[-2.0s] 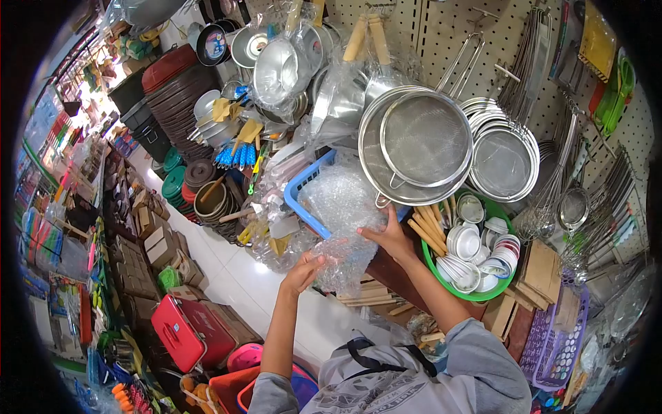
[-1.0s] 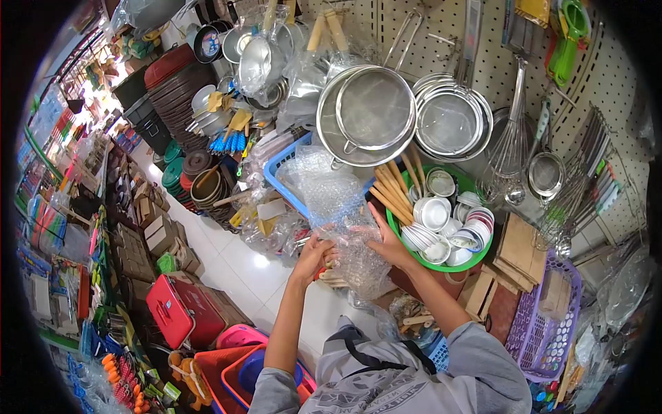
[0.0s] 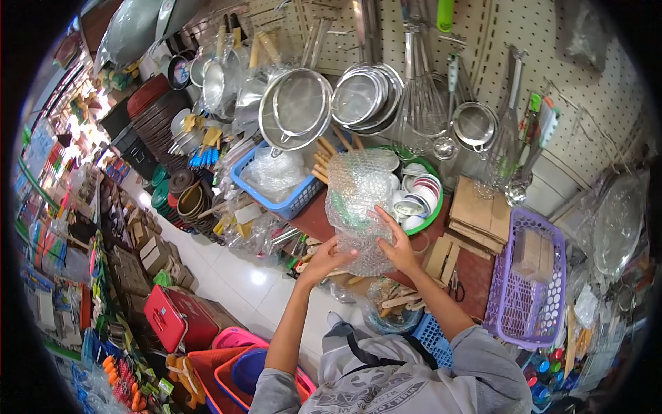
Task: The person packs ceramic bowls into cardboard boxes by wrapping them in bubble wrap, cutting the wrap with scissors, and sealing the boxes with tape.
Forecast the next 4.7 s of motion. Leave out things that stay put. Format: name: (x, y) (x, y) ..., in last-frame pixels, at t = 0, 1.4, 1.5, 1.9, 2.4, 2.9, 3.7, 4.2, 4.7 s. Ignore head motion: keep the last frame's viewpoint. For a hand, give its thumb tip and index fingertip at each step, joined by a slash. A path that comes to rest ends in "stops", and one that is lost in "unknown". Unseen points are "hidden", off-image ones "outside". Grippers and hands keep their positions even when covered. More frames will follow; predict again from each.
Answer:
clear bubble wrap sheet: (362, 210) (453, 238) (453, 238) (453, 240) (451, 241) (452, 244) (442, 242) (452, 239) (452, 231)
small sealed cardboard box: (442, 260) (442, 260) (442, 260) (442, 260) (442, 260) (442, 260) (482, 272) (481, 282) (449, 280)
left hand: (353, 250)/(355, 238) (418, 258)/(418, 265) (421, 258)/(420, 266) (430, 262)/(429, 260) (426, 270)/(425, 260) (420, 283)/(418, 268) (422, 273)/(419, 269) (437, 258)/(434, 260) (434, 241)/(432, 245)
right hand: (379, 239)/(376, 209) (450, 269)/(462, 255) (443, 270)/(455, 258) (439, 271)/(446, 255) (440, 272)/(448, 256) (430, 284)/(440, 267) (481, 279)/(498, 259) (480, 292)/(492, 255) (454, 286)/(454, 260)

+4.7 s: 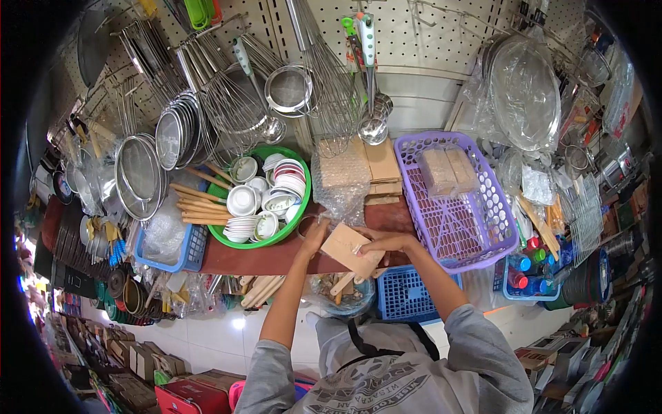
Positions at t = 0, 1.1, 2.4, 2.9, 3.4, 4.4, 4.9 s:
small sealed cardboard box: (353, 250) (358, 245) (339, 256) (339, 255) (340, 255) (336, 256) (337, 264)
left hand: (326, 218)/(331, 220) (321, 267)/(314, 246) (319, 274)/(313, 261) (323, 281)/(312, 261) (333, 277)/(310, 243) (330, 279)/(323, 243) (331, 285)/(324, 246)
right hand: (359, 255)/(351, 227) (364, 249)/(357, 218) (349, 257)/(324, 239) (348, 256)/(323, 240) (349, 257)/(329, 241) (344, 226)/(353, 212) (342, 231)/(339, 223)

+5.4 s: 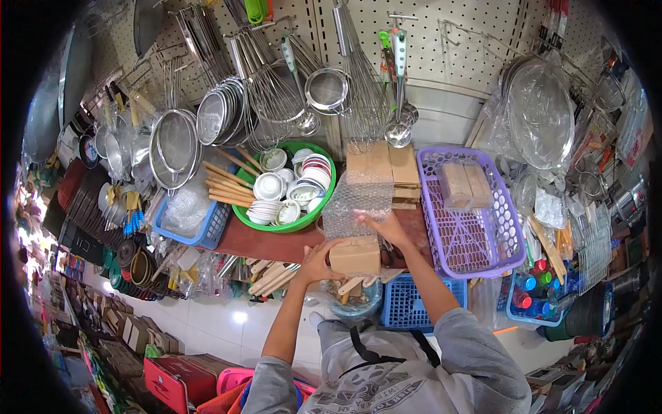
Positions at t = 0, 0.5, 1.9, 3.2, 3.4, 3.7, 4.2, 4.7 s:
clear bubble wrap sheet: (360, 204) (352, 219) (353, 242) (353, 241) (352, 241) (350, 243) (357, 242) (358, 239)
small sealed cardboard box: (355, 256) (354, 249) (353, 240) (352, 238) (352, 239) (350, 241) (356, 242) (358, 239)
left hand: (344, 279)/(343, 240) (342, 271)/(337, 234) (327, 239)/(321, 225) (335, 259)/(325, 256) (333, 259)/(324, 255) (321, 260)/(314, 250) (348, 259)/(350, 219) (345, 257)/(345, 221)
right hand: (361, 217)/(357, 210) (358, 234)/(356, 226) (371, 266)/(357, 264) (379, 262)/(362, 265) (380, 261)/(363, 265) (382, 259)/(363, 265) (378, 264)/(365, 265) (365, 270)/(364, 258)

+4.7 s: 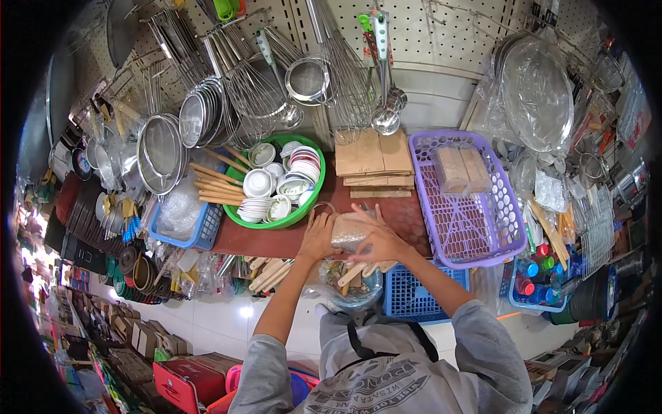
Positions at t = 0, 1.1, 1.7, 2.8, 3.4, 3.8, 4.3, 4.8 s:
clear bubble wrap sheet: (351, 232) (349, 233) (397, 235) (452, 217) (449, 203) (451, 180) (436, 168) (434, 161)
small sealed cardboard box: (351, 232) (349, 233) (397, 235) (452, 217) (449, 203) (451, 180) (436, 168) (434, 161)
left hand: (339, 250)/(336, 213) (333, 252)/(341, 217) (367, 239)/(379, 228) (434, 220)/(453, 184) (456, 198)/(456, 165) (454, 195)/(449, 160) (439, 196)/(443, 178) (435, 188)/(438, 169)
right hand: (359, 264)/(358, 251) (361, 252)/(359, 215) (404, 255)/(421, 225) (474, 207)/(463, 200) (461, 211)/(463, 199) (461, 184)/(450, 193) (445, 173)/(439, 181) (439, 170)/(432, 178)

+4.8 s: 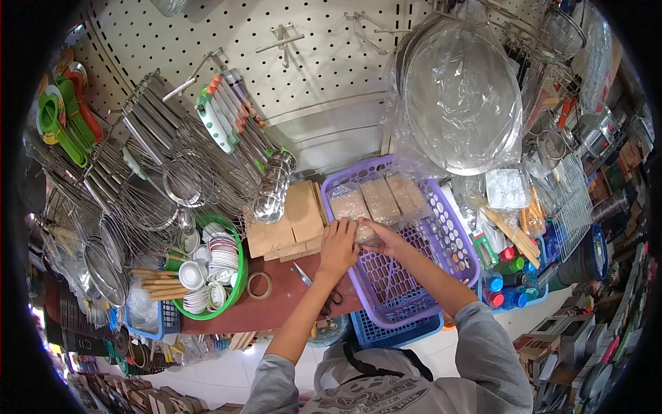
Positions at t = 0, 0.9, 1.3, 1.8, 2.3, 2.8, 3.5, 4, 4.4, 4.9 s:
folding cardboard box with open flaps: (284, 219) (284, 219) (284, 219) (284, 219) (287, 220) (288, 224) (289, 230) (285, 239) (280, 244) (302, 260)
left hand: (355, 246)/(354, 225) (359, 242)/(353, 221) (362, 249)/(354, 222) (360, 257)/(356, 230) (260, 268)/(246, 253) (259, 273)/(245, 252) (254, 277)/(250, 269) (256, 282)/(244, 266) (254, 293)/(248, 280) (274, 313)/(252, 288)
right hand: (360, 220)/(357, 224) (364, 217)/(363, 221) (369, 220)/(368, 226) (370, 249)/(371, 248) (316, 252)/(319, 233) (308, 255)/(314, 236) (313, 265)/(309, 242) (309, 280)/(303, 263) (304, 279)/(307, 241) (304, 281)/(311, 242)

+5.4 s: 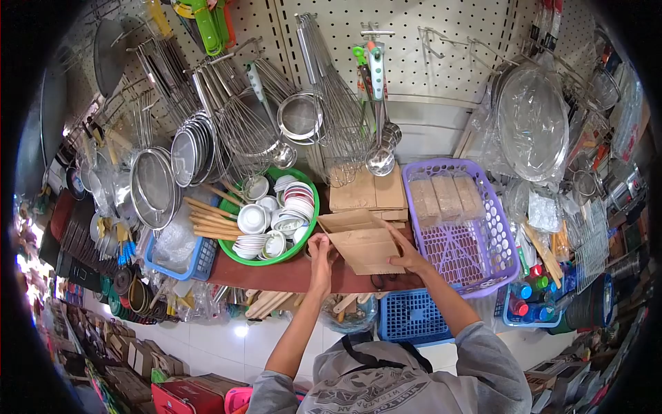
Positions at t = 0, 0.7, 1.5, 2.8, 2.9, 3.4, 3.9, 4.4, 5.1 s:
folding cardboard box with open flaps: (362, 242) (354, 250) (350, 251) (362, 256) (362, 258) (363, 255) (344, 263) (345, 262) (355, 258)
left hand: (322, 239)/(327, 234) (318, 247)/(338, 240) (345, 264)/(324, 243) (356, 268)/(324, 235) (356, 271)/(324, 234) (357, 278)/(331, 233) (334, 282)/(330, 252) (335, 277)/(331, 251) (327, 287)/(323, 260)
right hand: (386, 263)/(379, 221) (382, 273)/(365, 232) (400, 268)/(369, 225) (375, 256)/(376, 216) (375, 260)/(376, 215) (376, 261)/(375, 213) (356, 274)/(354, 238) (359, 273)/(363, 241) (375, 285)/(369, 257)

